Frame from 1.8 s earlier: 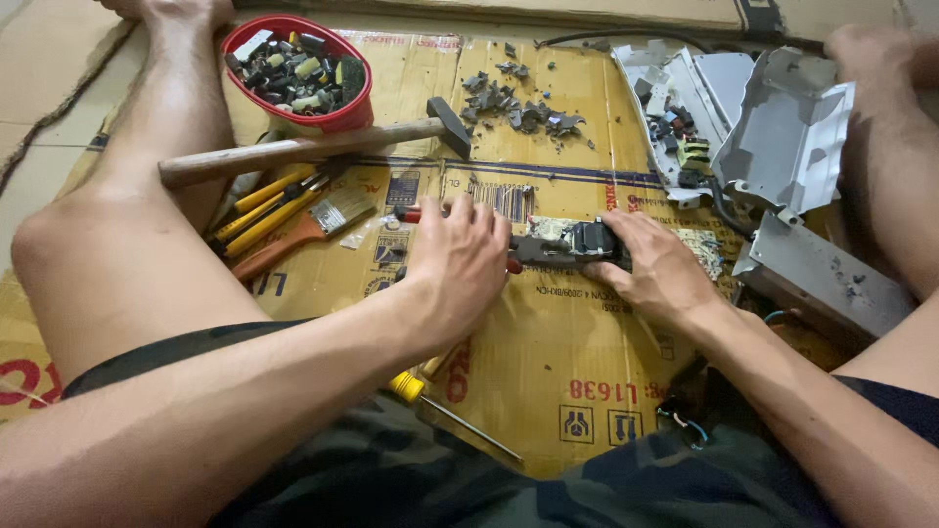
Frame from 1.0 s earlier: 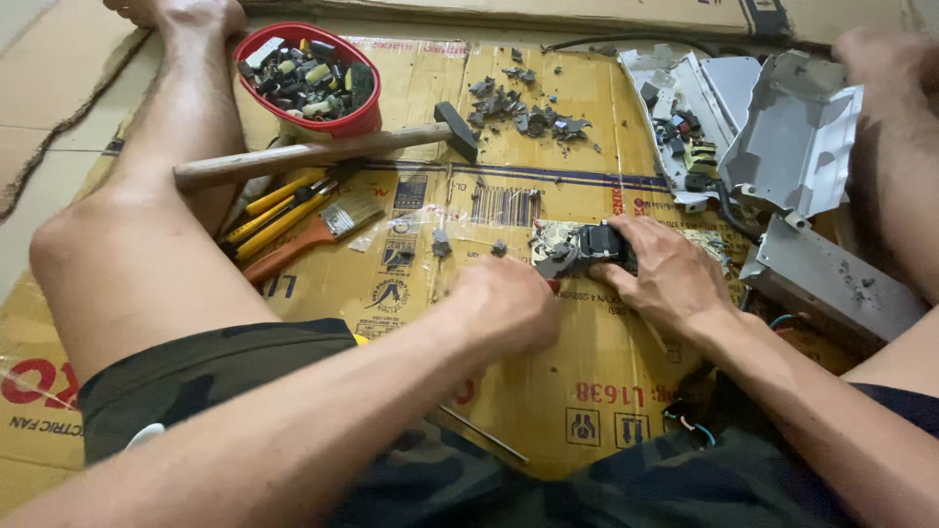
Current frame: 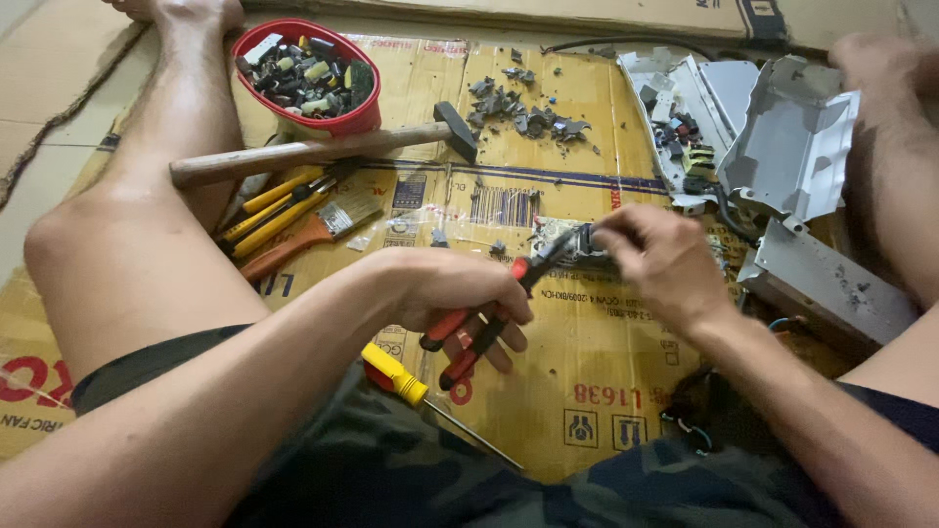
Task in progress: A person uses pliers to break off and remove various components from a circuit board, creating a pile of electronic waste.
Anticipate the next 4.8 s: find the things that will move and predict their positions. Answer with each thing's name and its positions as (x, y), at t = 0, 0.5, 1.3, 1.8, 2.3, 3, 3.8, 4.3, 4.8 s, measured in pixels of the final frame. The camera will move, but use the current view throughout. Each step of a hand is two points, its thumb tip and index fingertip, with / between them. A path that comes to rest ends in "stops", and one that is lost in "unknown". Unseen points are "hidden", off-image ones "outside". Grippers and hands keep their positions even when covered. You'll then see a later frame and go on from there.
red and black handled pliers: (506, 290) (461, 220) (397, 216) stops
long circuit board with black transformer: (602, 249) (613, 244) (609, 259) (606, 269) stops
small thin screwdriver: hidden hidden (443, 269) (547, 284) hidden hidden (545, 280) (551, 280) (551, 284)
left hand: (531, 324)/(523, 327) (472, 252)/(452, 258) (418, 294)/(416, 272) (537, 301)/(550, 287) (544, 300)/(555, 310) (536, 325)/(548, 293) (534, 293)/(539, 307) (535, 290)/(544, 312) (535, 292)/(552, 309)
right hand: (604, 234)/(599, 232) (587, 252)/(603, 209) (602, 274)/(599, 230) (577, 292)/(600, 249) stops

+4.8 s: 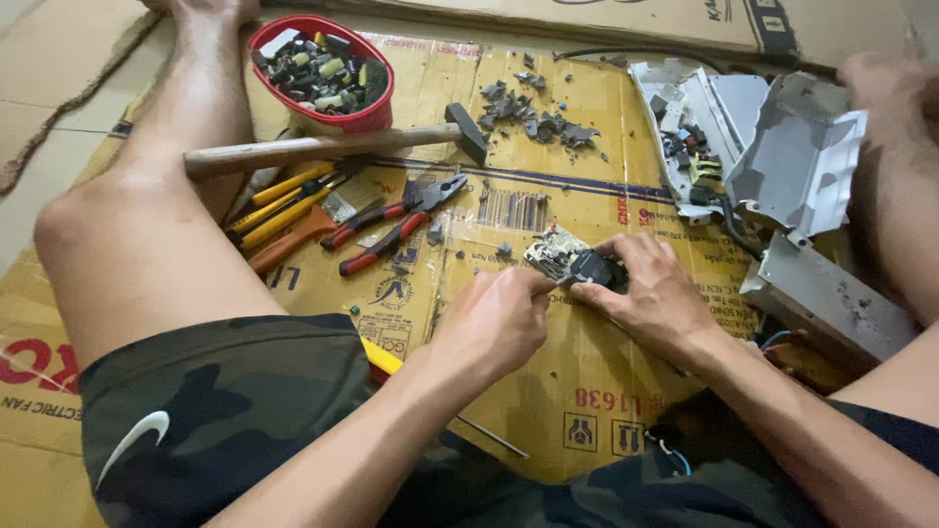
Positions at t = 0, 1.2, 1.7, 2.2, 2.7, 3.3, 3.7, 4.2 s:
small thin screwdriver: (552, 287) (553, 287) hidden hidden hidden hidden hidden (442, 252)
left hand: (536, 295)/(552, 313) (537, 306)/(553, 297) (561, 279)/(567, 276) (542, 292)/(556, 291) (548, 291)/(554, 296) (543, 269)/(554, 271) (508, 224)/(518, 224) (441, 254)/(439, 250)
right hand: (580, 297)/(603, 254) (584, 296)/(607, 247) (584, 297)/(604, 258) (573, 291)/(603, 256) (575, 292)/(605, 253) (575, 295)/(604, 254) (572, 291)/(604, 252) (555, 271)/(580, 256)

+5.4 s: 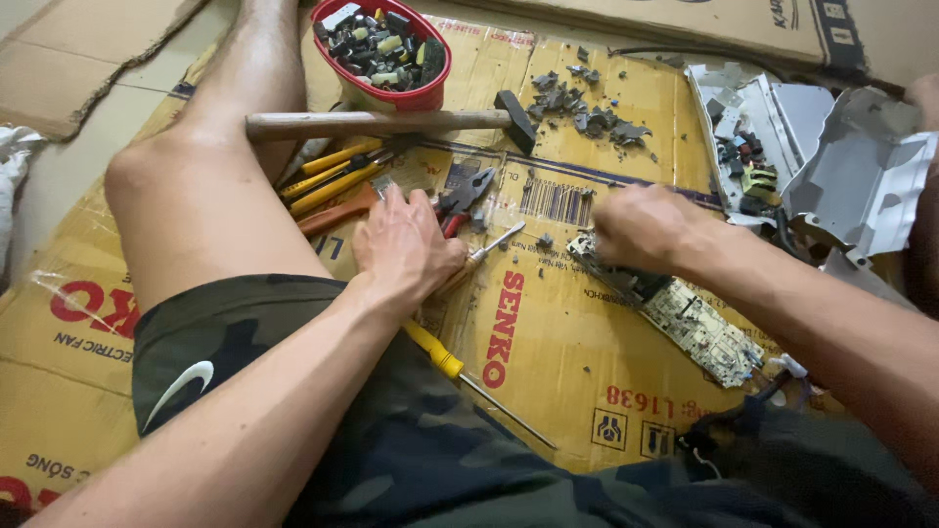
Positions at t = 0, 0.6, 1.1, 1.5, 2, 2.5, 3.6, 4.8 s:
red and black handled pliers: (448, 213) (489, 231) (541, 230) (554, 250) (547, 283) (567, 288) (451, 210) (451, 210)
long circuit board with black transformer: (660, 301) (660, 301) (654, 284) (649, 283) (647, 282) (646, 280) (646, 279) (619, 287)
left hand: (445, 247)/(418, 218) (489, 253)/(460, 236) (515, 225)/(532, 215) (520, 255)/(529, 239) (561, 302)/(544, 313) (577, 307)/(565, 319) (477, 278)/(461, 262) (568, 303)/(575, 317)
right hand: (596, 248)/(606, 247) (625, 209)/(641, 203) (646, 317)/(648, 258) (635, 317)/(636, 249) (616, 295)/(639, 259) (642, 254)/(641, 248) (603, 272)/(609, 258) (587, 282)/(625, 244)

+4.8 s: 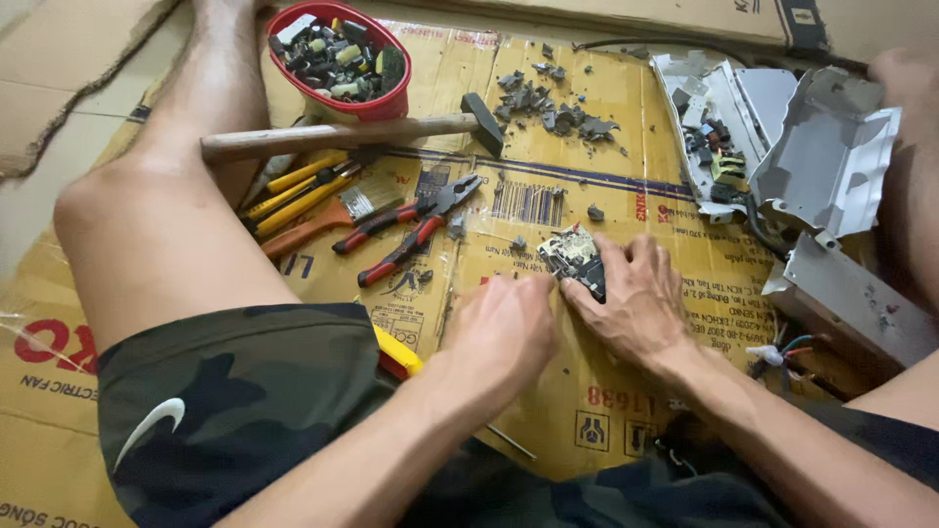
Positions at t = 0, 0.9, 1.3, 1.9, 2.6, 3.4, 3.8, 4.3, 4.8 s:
long circuit board with black transformer: (594, 286) (596, 284) (594, 287) (594, 284) (619, 324) (622, 318) (623, 320) (597, 299) (614, 309)
small thin screwdriver: hidden hidden hidden hidden (514, 287) (521, 285) (522, 281) (553, 272) (565, 268)
left hand: (539, 309)/(550, 321) (571, 296)/(555, 281) (520, 293)/(543, 273) (556, 290)/(553, 288) (515, 290)/(516, 283) (522, 295)/(525, 291) (521, 289)/(522, 285) (550, 289)/(565, 282) (553, 271)/(568, 272)
right hand: (563, 283)/(599, 241) (579, 290)/(605, 251) (569, 284)/(606, 245) (569, 291)/(607, 251) (575, 260)/(584, 247) (611, 206)/(616, 205) (570, 284)/(618, 254) (556, 309)/(599, 278) (565, 301)/(613, 279)

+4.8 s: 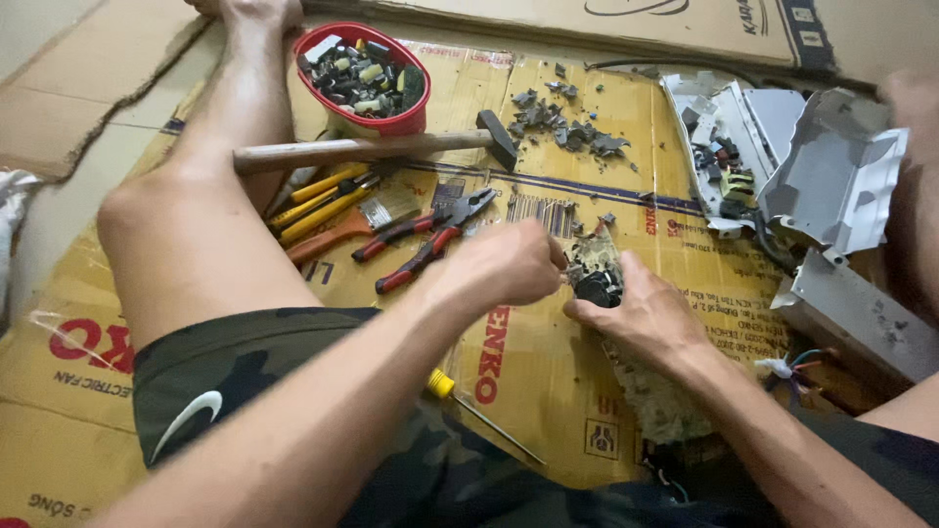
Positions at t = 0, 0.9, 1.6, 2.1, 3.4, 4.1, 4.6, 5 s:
long circuit board with black transformer: (613, 311) (571, 292) (626, 313) (602, 279) (600, 277) (599, 277) (597, 278) (602, 269)
small thin screwdriver: (565, 271) hidden (552, 270) hidden hidden (543, 291) (542, 285) (530, 291)
left hand: (553, 275)/(569, 275) (518, 288)/(525, 301) (524, 283)/(531, 308) (522, 304)/(532, 318) (557, 303)/(553, 305) (533, 315)/(537, 327) (523, 305)/(537, 313) (518, 294)/(533, 292)
right hand: (566, 304)/(613, 282) (557, 309)/(581, 293) (583, 308)/(633, 270) (577, 299)/(581, 256) (586, 298)/(589, 257) (576, 303)/(585, 261) (577, 298)/(586, 255) (597, 295)/(578, 244)

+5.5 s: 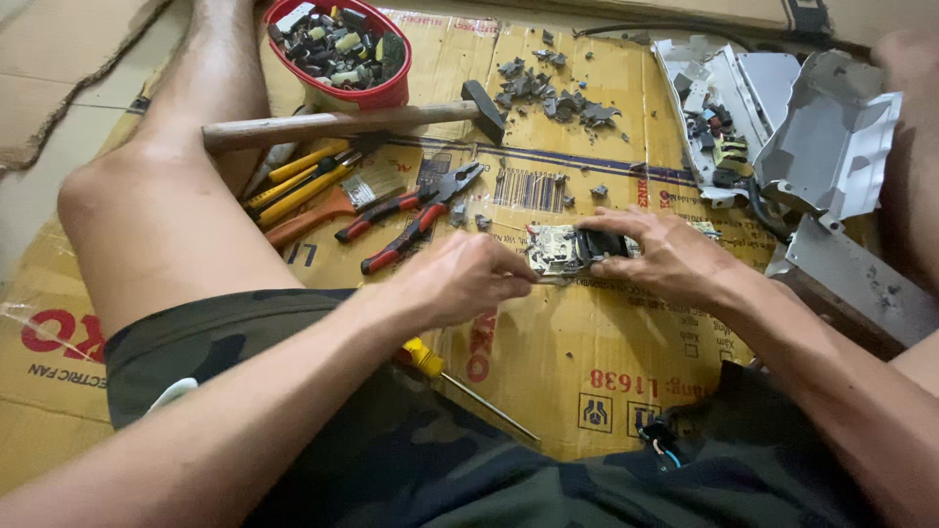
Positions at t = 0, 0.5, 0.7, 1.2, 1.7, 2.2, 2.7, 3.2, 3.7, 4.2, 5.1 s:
long circuit board with black transformer: (605, 249) (609, 246) (607, 246) (610, 243) (612, 241) (611, 243) (614, 241) (621, 259) (595, 266) (592, 307) (593, 301)
small thin screwdriver: (538, 280) (536, 271) (536, 271) (546, 273) (563, 276) (572, 275) (508, 257) (566, 240) (550, 258) (550, 264) (555, 258)
left hand: (529, 280)/(539, 276) (524, 274)/(535, 270) (526, 274)/(541, 273) (533, 273)/(543, 275) (564, 294)/(567, 290) (562, 287)/(571, 292) (504, 264)/(510, 255) (559, 243)/(570, 243) (546, 279)/(553, 285) (541, 283)/(556, 292) (550, 272)/(553, 279)
right hand: (598, 274)/(575, 225) (593, 271)/(575, 218) (597, 270)/(578, 219) (597, 268)/(575, 218) (599, 265)/(583, 218) (630, 249)/(586, 211) (600, 247)/(602, 211) (595, 280)/(616, 231) (556, 266)/(618, 225) (578, 270)/(597, 234) (581, 280)/(590, 242)

